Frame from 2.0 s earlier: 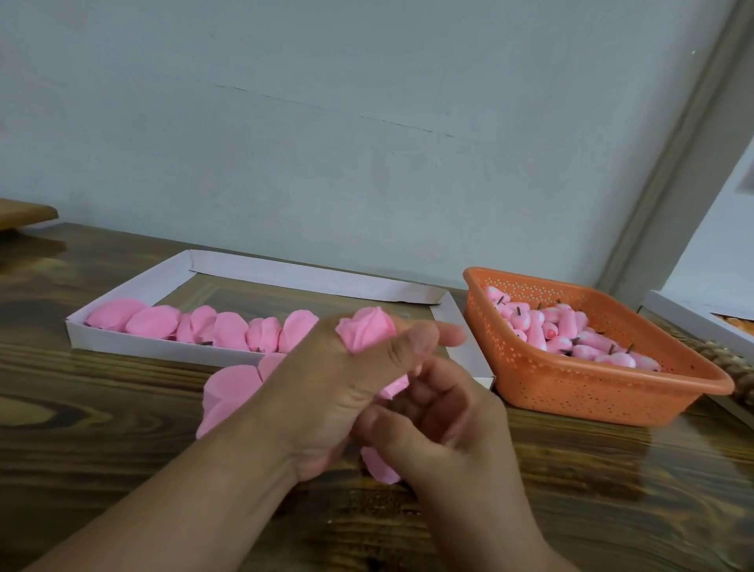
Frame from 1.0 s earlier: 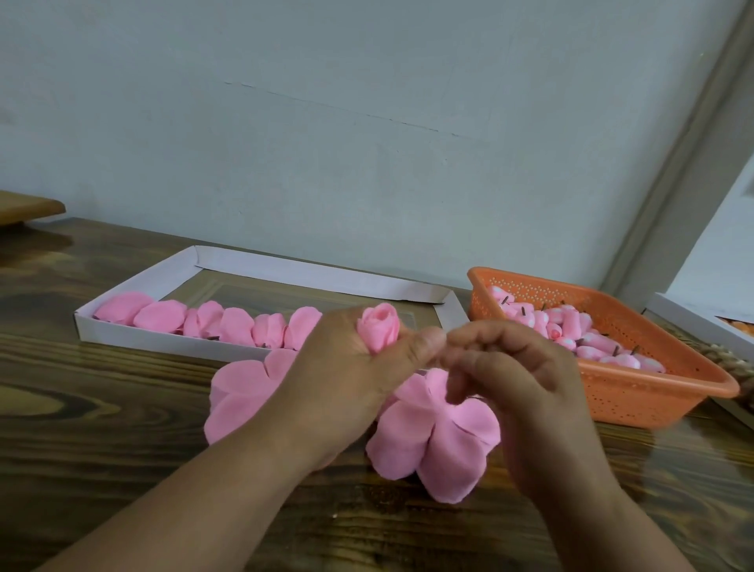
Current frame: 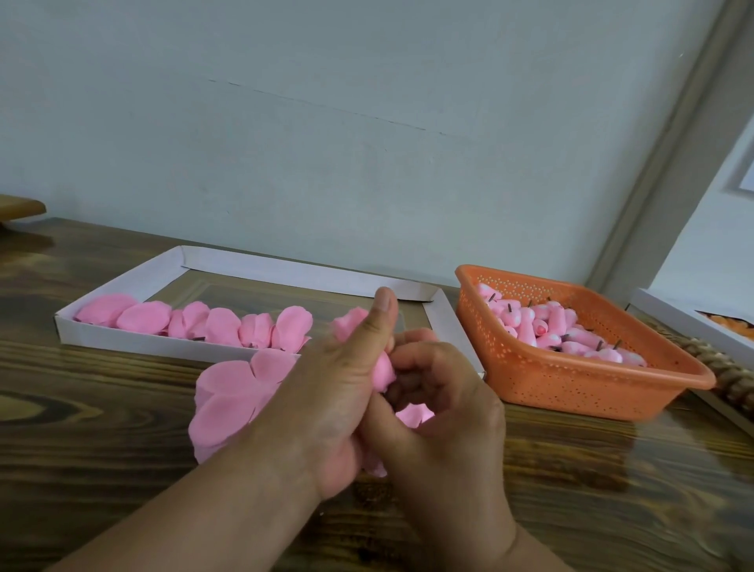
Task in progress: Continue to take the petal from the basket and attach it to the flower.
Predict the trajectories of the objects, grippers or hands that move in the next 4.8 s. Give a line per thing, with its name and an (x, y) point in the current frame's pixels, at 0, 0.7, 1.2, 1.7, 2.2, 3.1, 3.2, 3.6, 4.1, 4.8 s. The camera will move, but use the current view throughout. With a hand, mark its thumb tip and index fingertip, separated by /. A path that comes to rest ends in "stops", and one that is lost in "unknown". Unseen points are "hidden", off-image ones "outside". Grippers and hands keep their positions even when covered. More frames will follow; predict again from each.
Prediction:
pink rose bud on short stem: (363, 344) (366, 341) (371, 363) (360, 351) (377, 347) (468, 341) (501, 335) (512, 334) (504, 336) (492, 334)
pink five-lobed petal sheet: (412, 416) (412, 416) (412, 416) (412, 416) (412, 416) (412, 416) (412, 416) (412, 416) (427, 410) (430, 399)
left hand: (395, 301)/(415, 347) (439, 355)/(438, 384) (437, 307)/(452, 371) (374, 289)/(401, 344) (419, 324)/(444, 335) (305, 231)/(358, 245) (338, 232)/(358, 261) (373, 384)/(386, 378) (383, 380)/(378, 389) (383, 341)/(406, 351)
right hand: (351, 382)/(374, 375) (385, 394)/(372, 403) (384, 400)/(366, 401) (363, 387)/(374, 375) (372, 391)/(379, 405) (442, 352)/(450, 367) (482, 340)/(490, 363) (495, 343)/(505, 359) (487, 344)/(503, 363) (471, 338)/(472, 348)

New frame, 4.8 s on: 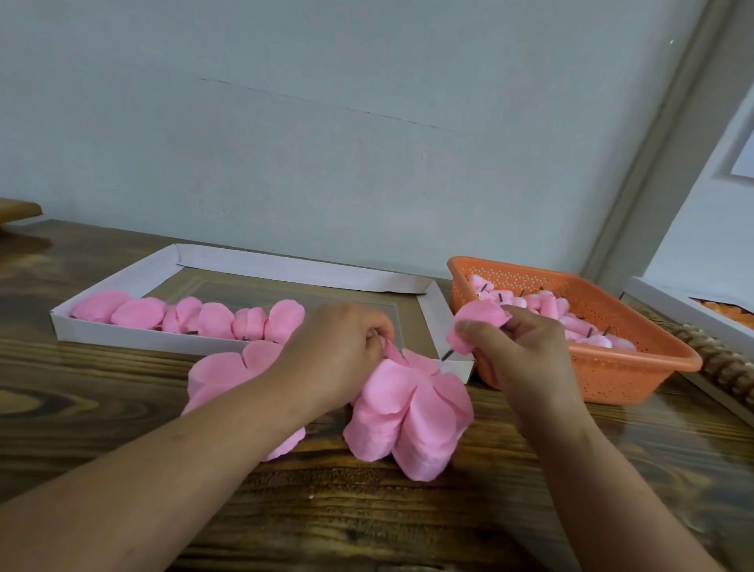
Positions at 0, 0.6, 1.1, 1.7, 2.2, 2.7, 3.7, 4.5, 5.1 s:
pink rose bud on short stem: (477, 321) (446, 338) (458, 325) (471, 316) (475, 313) (453, 327) (411, 361) stops
pink five-lobed petal sheet: (412, 383) (415, 380) (417, 370) (426, 377) (421, 366) (416, 371) (390, 370) (399, 391) (397, 388)
left hand: (371, 330)/(394, 340) (397, 347)/(392, 343) (417, 336)/(427, 343) (424, 348)/(443, 354) (397, 337)/(413, 350) (396, 331)/(411, 341) (391, 344)/(401, 358) (393, 347)/(402, 369) (398, 352)/(420, 370)
right hand: (458, 326)/(458, 335) (430, 347)/(436, 359) (439, 333)/(434, 340) (446, 321)/(455, 335) (452, 321)/(452, 337) (433, 339)/(434, 342) (387, 381)/(407, 395) (394, 394)/(407, 370) (394, 391)/(404, 370)

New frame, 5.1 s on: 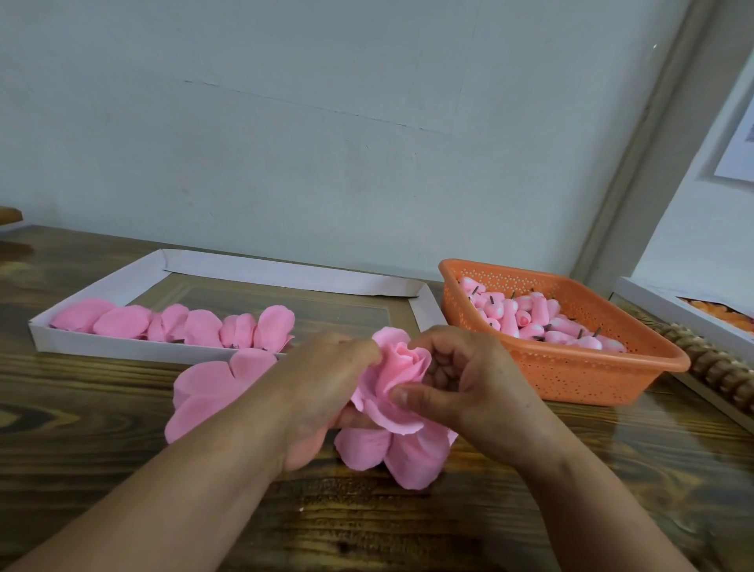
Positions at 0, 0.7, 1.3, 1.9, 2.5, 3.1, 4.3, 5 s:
pink rose bud on short stem: (403, 368) (398, 376) (394, 379) (399, 384) (416, 359) (405, 392) (413, 368) (425, 356)
pink five-lobed petal sheet: (386, 396) (385, 401) (384, 404) (380, 411) (396, 392) (390, 424) (401, 414) (403, 394)
left hand: (388, 358)/(411, 377) (388, 367)/(405, 399) (381, 365)/(398, 400) (397, 375)/(398, 392) (378, 344)/(396, 362) (390, 337)/(401, 395) (406, 376)/(411, 376) (391, 327)/(403, 357)
right hand: (385, 399)/(394, 376) (384, 404)/(393, 390) (376, 404)/(399, 385) (373, 408)/(369, 381) (391, 376)/(400, 361) (385, 417)/(379, 401) (391, 392)/(401, 367) (403, 369)/(415, 363)

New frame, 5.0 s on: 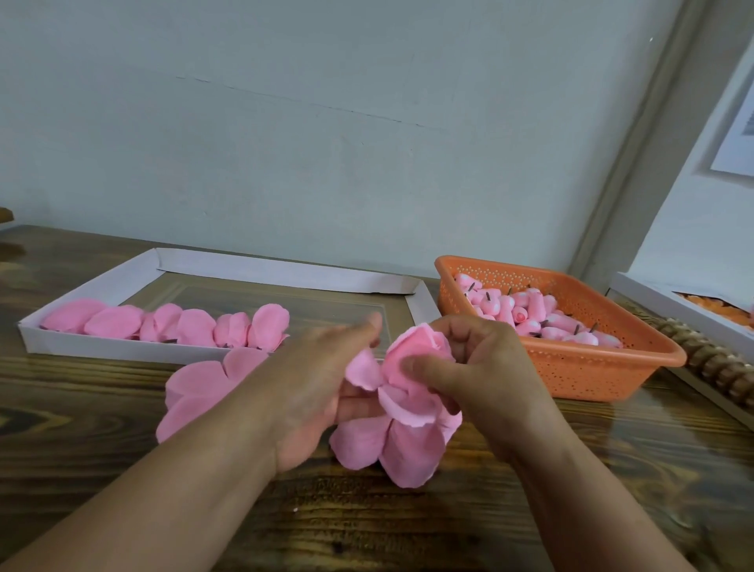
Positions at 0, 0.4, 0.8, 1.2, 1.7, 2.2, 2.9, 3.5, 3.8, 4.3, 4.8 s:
pink five-lobed petal sheet: (398, 392) (393, 371) (381, 376) (391, 379) (376, 365) (374, 362) (381, 373) (386, 376) (390, 386) (391, 396) (417, 391)
left hand: (385, 325)/(398, 355) (381, 348)/(407, 364) (364, 328)/(393, 356) (372, 324)/(402, 344) (365, 332)/(380, 335) (377, 337)/(382, 334) (371, 334)/(390, 344) (375, 335)/(402, 354) (389, 328)/(414, 362) (386, 326)/(430, 376) (408, 390)/(417, 363)
right hand: (398, 367)/(409, 361) (404, 358)/(412, 353) (382, 377)/(394, 363) (392, 367)/(404, 358) (388, 361)/(402, 354) (389, 360)/(406, 354) (392, 360)/(403, 354) (390, 373)/(404, 364) (389, 369)/(401, 360) (394, 367)/(381, 348) (414, 357)/(419, 349)

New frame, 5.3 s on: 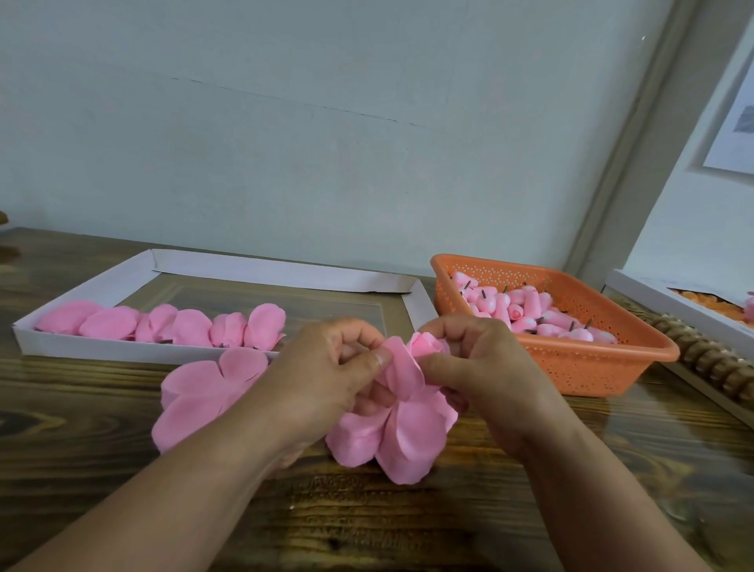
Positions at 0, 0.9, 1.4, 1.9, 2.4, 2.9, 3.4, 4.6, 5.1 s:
pink rose bud on short stem: (425, 350) (414, 355) (412, 350) (405, 344) (413, 347) (403, 348) (379, 319) (395, 319) (403, 313)
pink five-lobed petal sheet: (409, 387) (409, 390) (406, 383) (400, 384) (405, 378) (401, 371) (382, 358) (402, 342) (414, 330)
left hand: (389, 355)/(397, 367) (391, 364)/(416, 365) (402, 352)/(427, 359) (393, 351)/(415, 351) (400, 356)/(426, 355) (402, 362)/(417, 366) (374, 337)/(391, 337) (398, 357)/(414, 344) (403, 344)/(407, 346)
right hand: (402, 370)/(407, 364) (416, 337)/(416, 367) (425, 347)/(413, 368) (388, 377)/(386, 348) (396, 339)/(418, 356) (405, 312)/(410, 364) (401, 382)/(362, 361) (382, 358)/(380, 351) (393, 345)/(395, 337)

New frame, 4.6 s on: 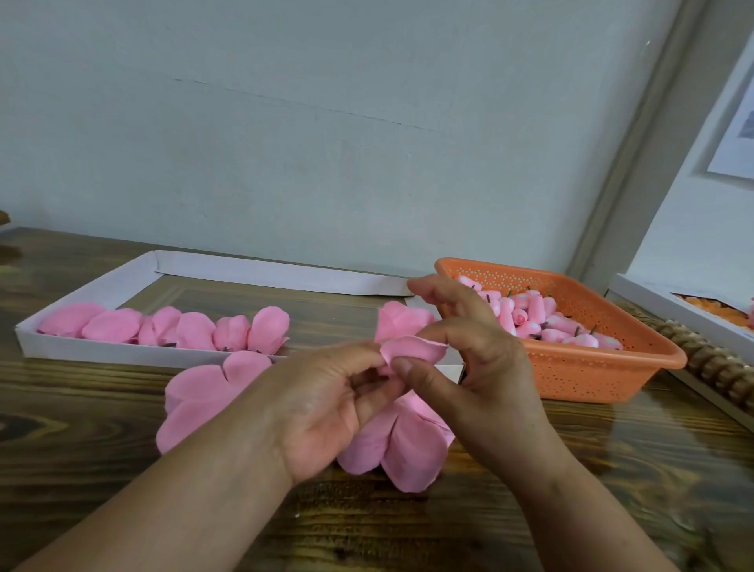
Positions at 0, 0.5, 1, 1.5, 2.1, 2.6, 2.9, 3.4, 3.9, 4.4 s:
pink rose bud on short stem: (403, 324) (411, 319) (420, 313) (416, 312) (416, 322) (417, 317) (415, 315) (417, 314) (414, 320) (401, 331)
pink five-lobed petal sheet: (410, 348) (423, 336) (430, 330) (427, 330) (427, 341) (425, 337) (423, 333) (425, 331) (421, 339) (409, 353)
left hand: (405, 363)/(422, 349) (412, 350)/(415, 352) (418, 335)/(432, 335) (406, 334)/(430, 336) (385, 319)/(438, 333) (390, 339)/(430, 335) (387, 336)/(434, 328) (403, 340)/(426, 333) (388, 293)/(429, 311) (387, 329)/(419, 330)
right hand: (390, 364)/(388, 357) (401, 351)/(403, 343) (415, 348)/(416, 345) (406, 348)/(417, 340) (412, 355)/(402, 346) (412, 351)/(395, 336) (413, 342)/(401, 302) (409, 345)/(410, 298) (408, 340)/(415, 341) (394, 359)/(391, 352)

